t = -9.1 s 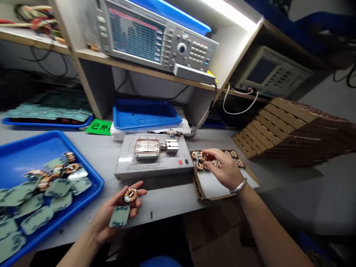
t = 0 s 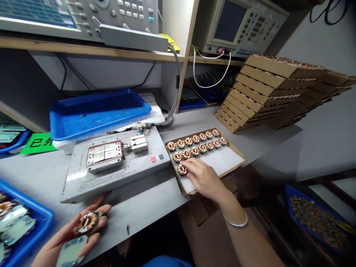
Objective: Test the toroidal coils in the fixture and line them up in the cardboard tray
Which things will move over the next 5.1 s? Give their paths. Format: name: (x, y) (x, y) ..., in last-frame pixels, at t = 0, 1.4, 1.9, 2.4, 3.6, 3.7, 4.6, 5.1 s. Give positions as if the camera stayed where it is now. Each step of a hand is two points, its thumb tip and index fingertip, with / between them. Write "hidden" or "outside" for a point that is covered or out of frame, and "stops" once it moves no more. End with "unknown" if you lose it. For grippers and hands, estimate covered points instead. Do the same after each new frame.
copper toroidal coil on green base: (88, 222) (95, 152) (96, 153) (99, 155) (191, 166) stops
copper toroidal coil on green base: (72, 251) (50, 262) hidden hidden (99, 215) (98, 216) (83, 229) (95, 152)
left hand: (89, 222)/(96, 200) (54, 231)/(58, 228) unknown
right hand: (189, 173)/(179, 163) (91, 155)/(82, 149) (91, 156)/(81, 152) (91, 156)/(83, 153) (193, 169)/(185, 164) (193, 170)/(185, 164) (84, 247)/(56, 241) (90, 158)/(82, 151)

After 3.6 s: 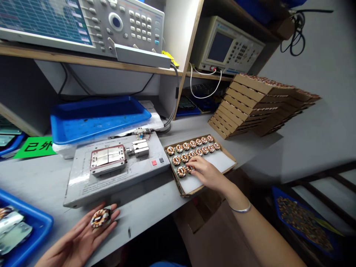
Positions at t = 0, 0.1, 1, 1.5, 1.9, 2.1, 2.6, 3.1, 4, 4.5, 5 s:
copper toroidal coil on green base: (101, 218) (100, 219) (95, 227) (105, 154) (106, 156) (106, 156) (105, 156) (186, 168) (188, 185) stops
right hand: (193, 171)/(185, 166) (193, 172)/(186, 166) (97, 243)/(71, 237) (100, 160)/(93, 153) (102, 160)/(93, 154) (103, 160)/(91, 154) (102, 160)/(94, 156) (182, 178)/(178, 164) (191, 191)/(183, 186) (193, 188)/(183, 174) outside

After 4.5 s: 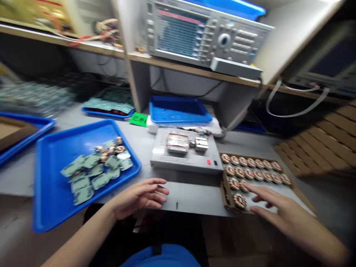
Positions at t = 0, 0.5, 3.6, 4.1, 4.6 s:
left hand: (154, 185)/(164, 182) (84, 185)/(74, 177) unknown
right hand: (249, 203)/(240, 183) (97, 172)/(97, 155) (258, 206)/(251, 194) (258, 208)/(248, 194) (170, 189)/(168, 180)

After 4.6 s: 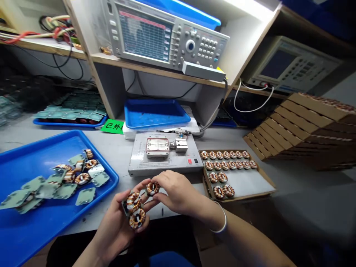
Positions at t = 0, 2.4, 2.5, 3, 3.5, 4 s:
copper toroidal coil on green base: (152, 188) (230, 176) stops
copper toroidal coil on green base: (133, 202) (131, 196) (133, 195) (138, 199) (161, 177) (158, 142)
copper toroidal coil on green base: (137, 218) (134, 209) (137, 209) (141, 219) (153, 206) (140, 204)
left hand: (136, 189)/(148, 179) (136, 187)/(145, 181) (138, 186)/(148, 181) (142, 188)/(152, 190) (152, 183)/(162, 188) (140, 180)/(154, 180)
right hand: (153, 197)/(150, 188) (237, 178)/(232, 165) (233, 176)/(230, 160) (133, 211)/(143, 194) (163, 182)/(159, 172) (159, 143)/(154, 138)

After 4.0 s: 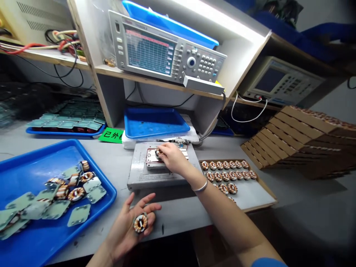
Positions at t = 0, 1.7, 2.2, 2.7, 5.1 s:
copper toroidal coil on green base: (160, 154) (168, 150) (250, 185) (244, 187) (244, 187)
copper toroidal coil on green base: (140, 222) (139, 222) (142, 221) (144, 221) (258, 176)
right hand: (161, 155)/(156, 150) (170, 154)/(166, 147) (251, 189)/(246, 176) (248, 189)/(242, 178) (257, 180)/(252, 171)

